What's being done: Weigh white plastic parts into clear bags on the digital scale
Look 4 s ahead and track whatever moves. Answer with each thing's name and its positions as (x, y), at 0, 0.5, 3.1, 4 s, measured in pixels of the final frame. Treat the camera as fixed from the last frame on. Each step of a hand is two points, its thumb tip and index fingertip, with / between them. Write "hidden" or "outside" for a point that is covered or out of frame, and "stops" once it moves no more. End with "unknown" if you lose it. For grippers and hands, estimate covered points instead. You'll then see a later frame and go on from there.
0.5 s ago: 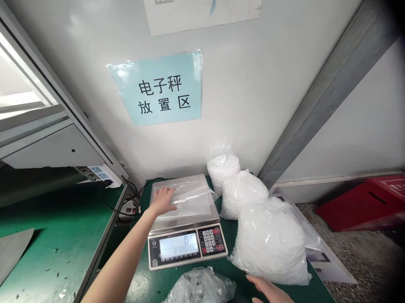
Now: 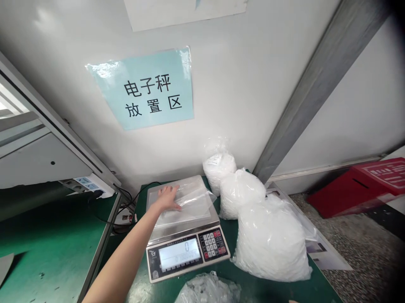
empty clear plastic bag: (185, 200) (184, 199) outside outside
left hand: (181, 207)/(178, 187) (180, 202)/(179, 189) outside outside

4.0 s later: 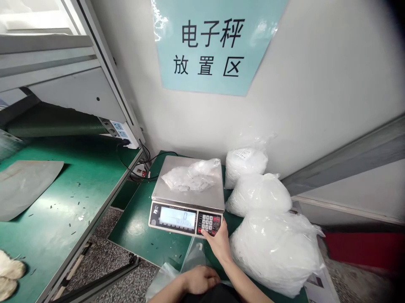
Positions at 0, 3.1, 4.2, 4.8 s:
handful of small white plastic parts: hidden (234, 193) (210, 198) (212, 197)
left hand: (218, 281)/(223, 288) (226, 294)/(228, 291) (236, 299)/(230, 284) (235, 298)/(229, 284)
right hand: (207, 229)/(220, 215) (235, 195)/(237, 188) (210, 191)/(209, 190) (213, 188)/(213, 186)

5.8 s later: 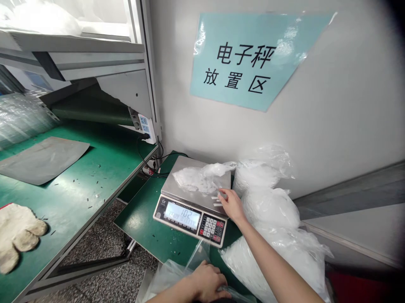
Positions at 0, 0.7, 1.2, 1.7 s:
handful of small white plastic parts: (218, 199) (217, 201) (212, 199) (234, 202)
left hand: (232, 301)/(226, 288) (232, 302)/(226, 288) (232, 302)/(226, 288) (221, 241)/(225, 238)
right hand: (219, 193)/(220, 190) (220, 208)/(215, 196) (213, 204)/(211, 200) (230, 195)/(231, 199)

